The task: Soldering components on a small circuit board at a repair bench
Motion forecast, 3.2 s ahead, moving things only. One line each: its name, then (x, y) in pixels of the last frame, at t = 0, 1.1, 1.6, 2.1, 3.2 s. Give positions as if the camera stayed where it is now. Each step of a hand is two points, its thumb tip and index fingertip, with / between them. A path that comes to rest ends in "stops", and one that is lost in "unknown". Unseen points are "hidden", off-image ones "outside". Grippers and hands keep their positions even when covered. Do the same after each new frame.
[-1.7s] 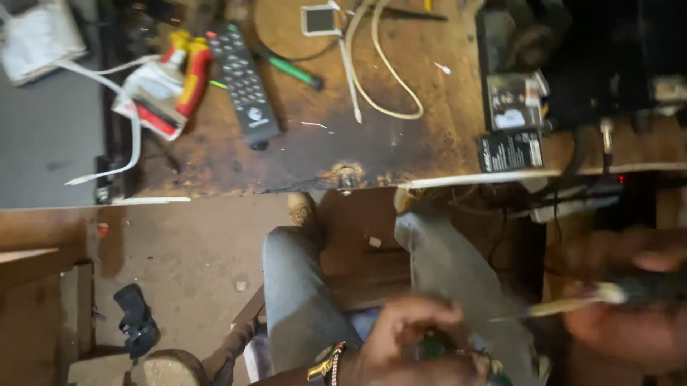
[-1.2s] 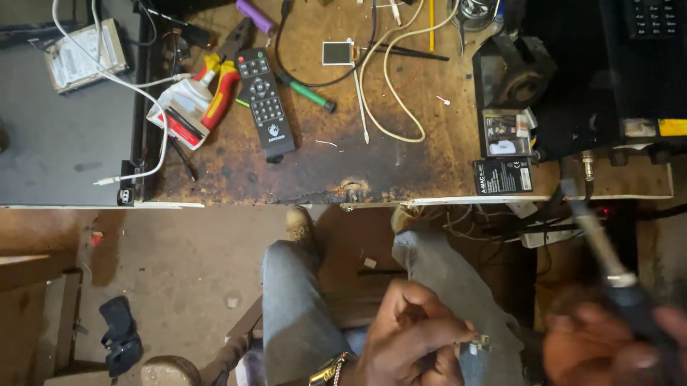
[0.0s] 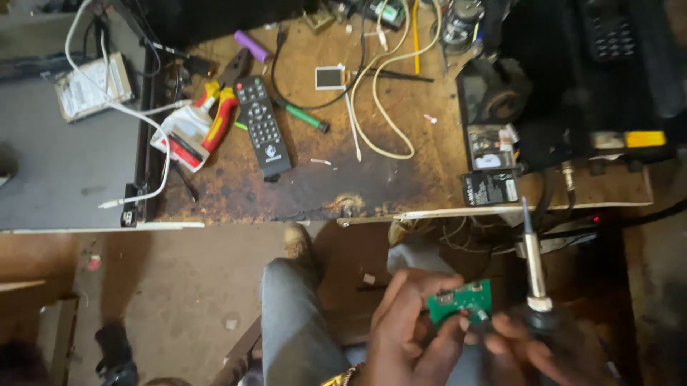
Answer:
soldering iron with black handle: (539, 303) (464, 182) (465, 171) (483, 178) (487, 154)
small green circuit board: (460, 303) (424, 195) (432, 171) (448, 179) (442, 174)
left hand: (461, 312)/(463, 287) (416, 197)/(419, 172) (423, 152)/(425, 142) (441, 164)/(449, 147) (429, 160)/(421, 173)
right hand: (516, 341)/(505, 325) (447, 223)/(454, 209) (465, 205)/(456, 193) (479, 213)/(470, 202) (466, 197)/(487, 183)

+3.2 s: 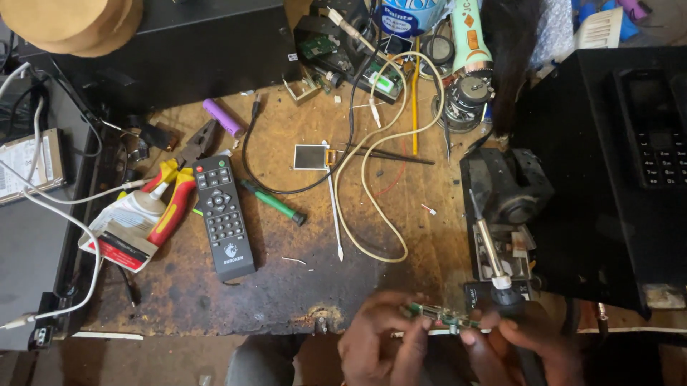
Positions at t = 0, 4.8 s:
soldering iron with black handle: (501, 282) (545, 352)
small green circuit board: (442, 316) (410, 297)
left hand: (424, 313)/(413, 329) (418, 326)/(403, 301)
right hand: (472, 335)/(500, 326) (661, 349)/(628, 347)

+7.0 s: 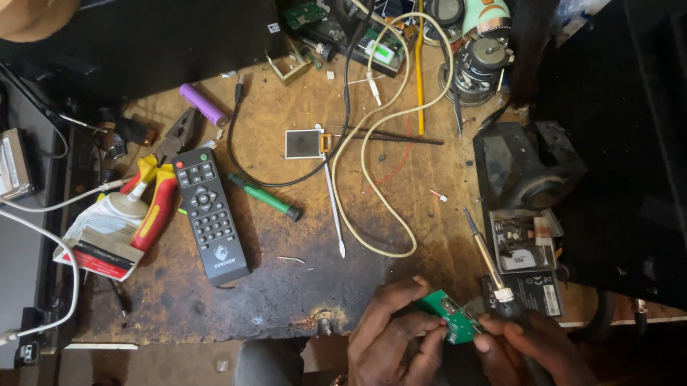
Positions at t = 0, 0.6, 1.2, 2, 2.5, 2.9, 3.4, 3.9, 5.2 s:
soldering iron with black handle: (503, 295) (500, 297) (498, 301) (497, 299) (495, 298) (494, 299) (490, 304) (477, 301) (490, 299)
left hand: (445, 323)/(436, 322) (445, 319)/(436, 321) (440, 320)/(434, 319) (439, 321)/(435, 320) (440, 318)/(433, 320) (438, 320)/(431, 319) (438, 315)/(432, 317) (432, 311)/(433, 311) (439, 318)/(437, 313)
right hand: (485, 339)/(497, 325) (481, 342)/(495, 325) (477, 339)/(487, 329) (477, 336)/(488, 324) (477, 339)/(486, 329) (472, 335)/(476, 322) (472, 344)/(472, 326) (461, 345)/(478, 328) (471, 339)/(483, 328)

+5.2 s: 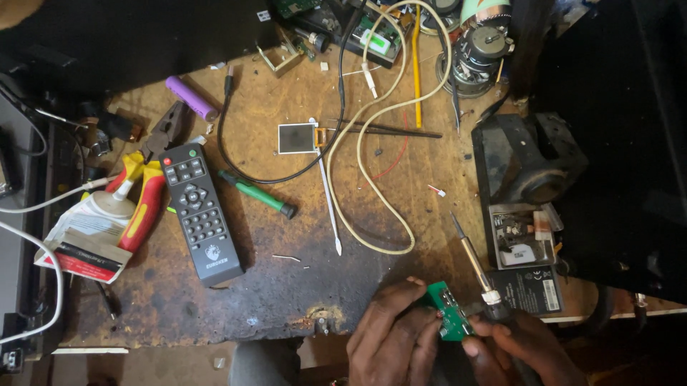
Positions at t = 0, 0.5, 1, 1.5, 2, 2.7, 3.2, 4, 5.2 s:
soldering iron with black handle: (491, 297) (489, 299) (488, 300) (488, 299) (487, 300) (488, 298) (490, 295) (492, 296) (513, 315)
left hand: (440, 320)/(438, 314) (439, 315)/(435, 313) (440, 314)/(438, 310) (439, 321)/(433, 313) (441, 318)/(434, 315) (434, 329)/(436, 312) (458, 333)/(435, 306) (456, 327)/(437, 304) (456, 354)/(445, 309)
right hand: (472, 338)/(484, 326) (473, 337)/(488, 327) (473, 336)/(482, 329) (467, 339)/(488, 327) (471, 337)/(478, 326) (468, 342)/(476, 328) (473, 336)/(485, 325) (472, 342)/(487, 322) (506, 353)/(499, 332)

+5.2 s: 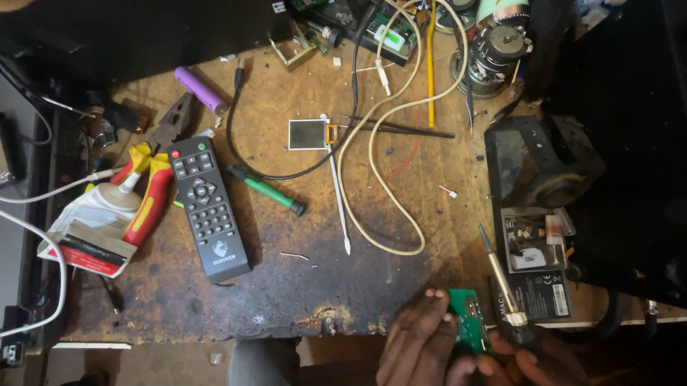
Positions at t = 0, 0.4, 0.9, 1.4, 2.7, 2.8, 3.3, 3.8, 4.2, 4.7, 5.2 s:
soldering iron with black handle: (516, 318) (515, 317) (498, 276) (490, 302) (472, 307) stops
small green circuit board: (465, 320) (465, 321) (448, 308) (449, 292) stops
left hand: (473, 361)/(459, 314) (449, 331)/(456, 323) (442, 341)/(434, 338) (450, 352)/(451, 347) (492, 342)/(481, 356) (489, 344)/(481, 364) (493, 348)/(488, 358) (491, 345)/(479, 365) (495, 345)/(475, 362) (474, 354)/(451, 358) (468, 343)/(475, 358)
right hand: (509, 356)/(501, 335) (483, 354)/(522, 352) (504, 332)/(488, 303) (485, 356)/(480, 336) (484, 363)/(487, 335) (485, 361)/(489, 336) (489, 375)/(487, 341) (483, 365)/(483, 338) (480, 370)/(481, 336) (484, 374)/(484, 340) (486, 376)/(486, 340)

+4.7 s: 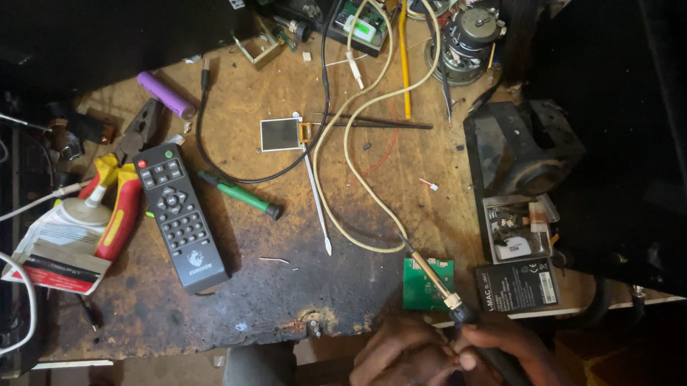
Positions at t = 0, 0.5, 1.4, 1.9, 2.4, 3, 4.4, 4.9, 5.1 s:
soldering iron with black handle: (453, 301) (453, 302) (455, 304) (448, 301) (449, 302) (450, 303) (449, 299) (458, 296) (503, 278)
left hand: (448, 350)/(428, 355) (445, 338)/(454, 353) (461, 340)/(457, 353) (432, 340)/(443, 351) (456, 344)/(451, 362) (459, 340)/(459, 362) (457, 343)/(454, 360) (457, 344)/(446, 356) (418, 337)/(424, 333)
right hand: (468, 366)/(468, 332) (472, 367)/(471, 331) (471, 371)/(468, 333) (466, 366)/(467, 330) (467, 362)/(469, 324) (469, 358)/(467, 328) (489, 368)/(477, 334) (476, 367)/(475, 328) (496, 335)/(490, 307)

